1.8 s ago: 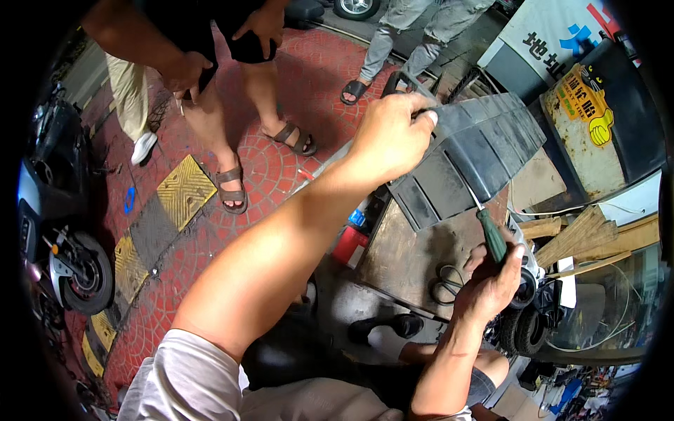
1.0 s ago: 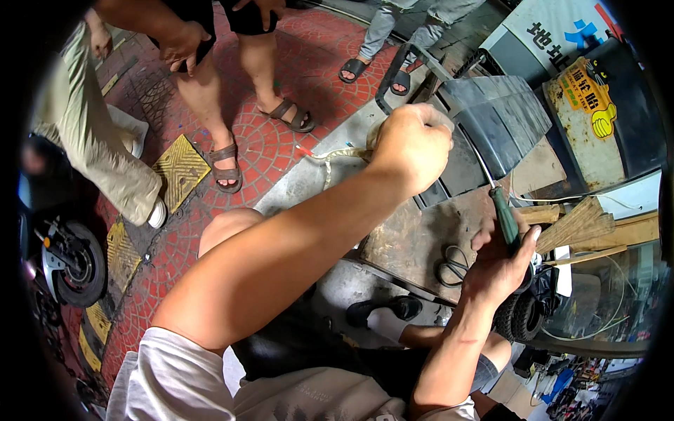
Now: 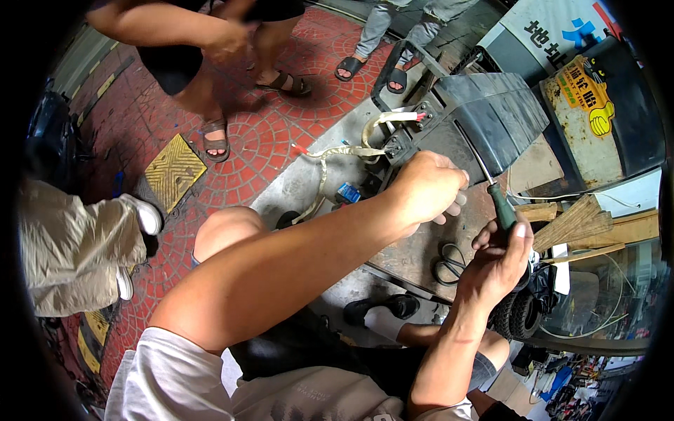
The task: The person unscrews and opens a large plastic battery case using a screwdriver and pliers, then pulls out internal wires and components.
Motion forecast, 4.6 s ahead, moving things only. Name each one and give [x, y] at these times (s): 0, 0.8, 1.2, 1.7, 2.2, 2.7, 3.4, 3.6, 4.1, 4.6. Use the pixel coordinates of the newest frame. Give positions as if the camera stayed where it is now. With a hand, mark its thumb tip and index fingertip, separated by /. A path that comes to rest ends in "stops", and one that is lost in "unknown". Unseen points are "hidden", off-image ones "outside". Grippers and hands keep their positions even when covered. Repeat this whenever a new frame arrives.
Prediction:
large grey plastic battery case: [476, 126] [476, 126] [476, 126] [475, 131] [473, 131] [470, 129] [476, 129] [485, 128] [490, 126] [497, 122]
green-handled screwdriver: [496, 194] [455, 220] [448, 207] [454, 207] [451, 208] [452, 207] [450, 209] [441, 212] [426, 213] [428, 210]
left hand: [466, 175]/[463, 187] [441, 193]/[441, 206] [442, 186]/[438, 197] [403, 152]/[396, 119] [404, 151]/[397, 119] [405, 149]/[401, 128] [395, 150]/[397, 128] [390, 152]/[393, 133] [376, 162]/[378, 136] [386, 157]/[381, 129]
right hand: [523, 226]/[514, 211] [473, 246]/[474, 242] [464, 233]/[464, 230] [478, 215]/[445, 215] [462, 221]/[444, 218] [488, 222]/[460, 219] [476, 232]/[472, 222] [475, 231]/[454, 220] [442, 225]/[449, 220] [446, 225]/[450, 219]

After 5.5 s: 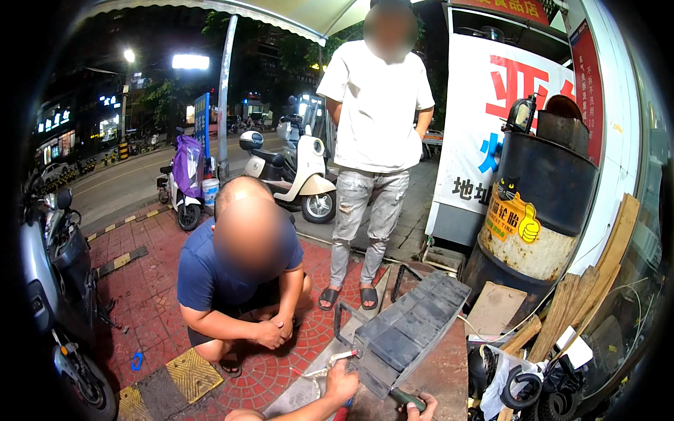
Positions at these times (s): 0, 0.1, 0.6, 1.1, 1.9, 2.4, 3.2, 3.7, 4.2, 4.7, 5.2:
left hand: [354, 372]/[349, 355] [353, 373]/[348, 356] [353, 373]/[349, 356] [356, 373]/[350, 352] [352, 369]/[352, 351] [354, 367]/[352, 349] [355, 369]/[353, 349] [356, 369]/[353, 348] [372, 393]/[372, 394] [382, 392]/[385, 397] [360, 384]/[362, 382]
right hand: [412, 402]/[418, 395] [416, 399]/[417, 394] [411, 400]/[408, 398] [420, 400]/[418, 396] [416, 402]/[421, 393] [423, 399]/[427, 390] [431, 398]/[429, 390] [428, 397]/[419, 394] [414, 417]/[420, 408] [408, 419]/[413, 409] [400, 412]/[404, 402]

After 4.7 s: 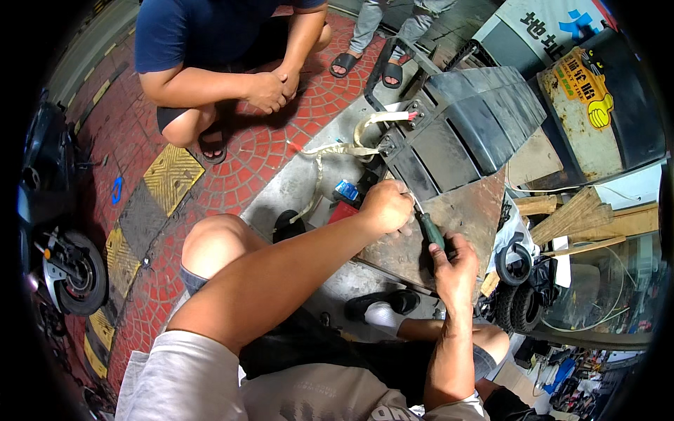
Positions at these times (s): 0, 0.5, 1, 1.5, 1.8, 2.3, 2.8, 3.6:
left hand: [412, 197]/[412, 204] [383, 177]/[385, 174] [388, 175]/[374, 144] [395, 172]/[379, 145] [394, 174]/[379, 151] [398, 171]/[380, 151] [401, 172]/[387, 157] [399, 172]/[383, 158]
right hand: [435, 248]/[442, 236] [428, 235]/[436, 221] [420, 228]/[434, 221] [422, 227]/[436, 218] [435, 245]/[449, 232] [431, 244]/[446, 228] [431, 236]/[448, 225] [431, 237]/[448, 229]

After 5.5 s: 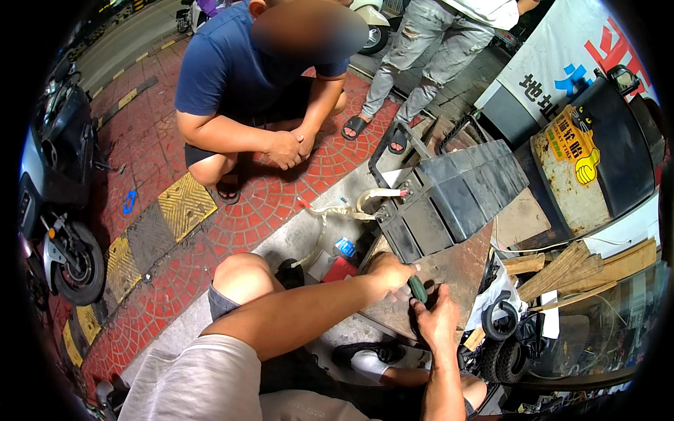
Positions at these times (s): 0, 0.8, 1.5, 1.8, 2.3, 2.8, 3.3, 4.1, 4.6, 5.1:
large grey plastic battery case: [451, 198] [451, 198] [451, 198] [451, 198] [451, 198] [451, 198] [451, 198] [456, 191] [451, 175] [453, 190]
green-handled screwdriver: [414, 282] [414, 282] [418, 282] [415, 283] [416, 283] [419, 287] [417, 287] [521, 218] [513, 194] [500, 215]
left hand: [413, 268]/[407, 276] [419, 266]/[411, 276] [419, 266]/[415, 274] [417, 268]/[412, 276] [418, 265]/[412, 275] [411, 265]/[411, 273] [375, 236]/[380, 241] [362, 211]/[369, 211] [355, 178]/[374, 177] [375, 171]/[386, 173]
right hand: [420, 301]/[433, 295] [414, 297]/[429, 288] [414, 295]/[427, 283] [412, 295]/[427, 289] [410, 292]/[424, 287] [409, 289]/[423, 280] [417, 300]/[432, 291] [521, 200]/[522, 195] [516, 178]/[515, 175] [495, 205]/[494, 203]

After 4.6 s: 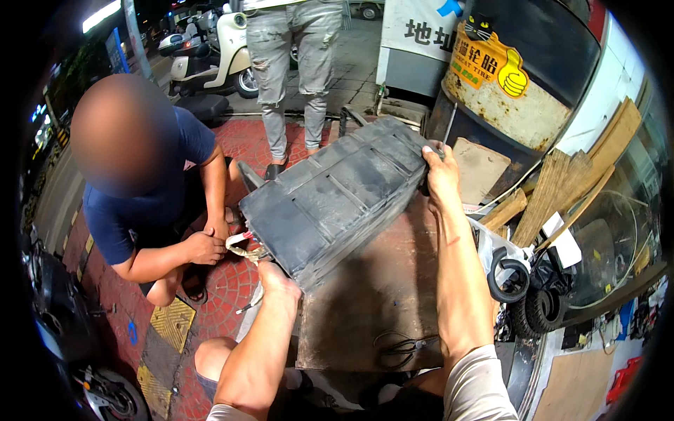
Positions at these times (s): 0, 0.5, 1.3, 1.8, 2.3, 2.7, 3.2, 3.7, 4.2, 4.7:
large grey plastic battery case: [335, 198] [358, 204] [380, 215] [379, 226] [379, 226] [379, 226] [384, 216] [385, 220] [380, 209] [378, 201]
green-handled screwdriver: [434, 163] [442, 186] [452, 227] [475, 247] [510, 233] [450, 234] [452, 207] [456, 205] [453, 251] [427, 262]
left hand: [266, 243]/[284, 230] [268, 234]/[288, 224] [313, 250]/[326, 249] [332, 257]/[330, 247] [340, 279]/[329, 273] [312, 187]/[309, 183] [338, 179]/[348, 192] [343, 183]/[353, 197] [325, 177]/[339, 193] [299, 177]/[309, 182]
right hand: [425, 145]/[427, 140] [430, 180]/[428, 177] [449, 227]/[455, 233] [466, 242]/[471, 241] [475, 233]/[476, 231] [446, 235]/[451, 231] [436, 199]/[434, 208] [433, 206]/[445, 214] [439, 245]/[438, 241] [413, 271]/[428, 249]

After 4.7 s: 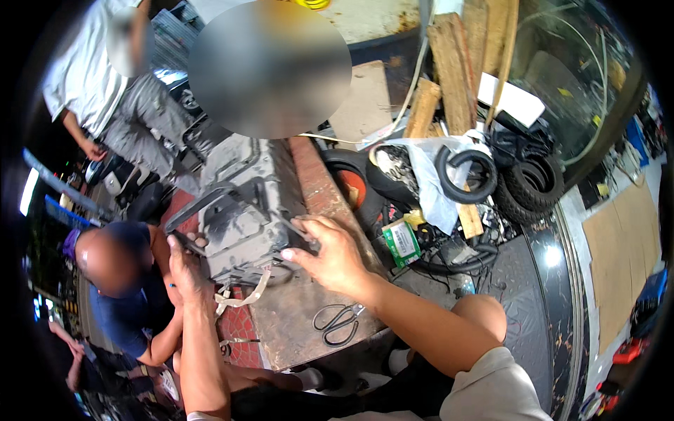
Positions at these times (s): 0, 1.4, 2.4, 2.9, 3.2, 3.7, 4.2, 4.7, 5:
large grey plastic battery case: [244, 206] [260, 201] stops
green-handled screwdriver: [303, 235] [251, 312] [277, 350] [294, 359] [288, 378] [454, 340] hidden hidden hidden
white sleeved cable with red tip: [234, 302] [234, 302] [234, 302] [269, 306] [232, 325] [394, 251] [380, 235] [414, 234] [432, 233]
left hand: [171, 236]/[186, 231] [217, 334]/[218, 325] [247, 343]/[249, 335] [280, 359]/[282, 354] [259, 375]/[270, 382] [247, 406]/[260, 403] [219, 321]/[215, 317] [226, 325]/[228, 326] [230, 336]/[228, 335]
right hand: [288, 254]/[299, 222] [255, 322]/[254, 307] [272, 355]/[271, 341] [287, 364]/[283, 348] [287, 382]/[262, 351] [496, 289]/[468, 301] [417, 240]/[410, 251] [450, 283]/[459, 275] [487, 243]/[487, 245]

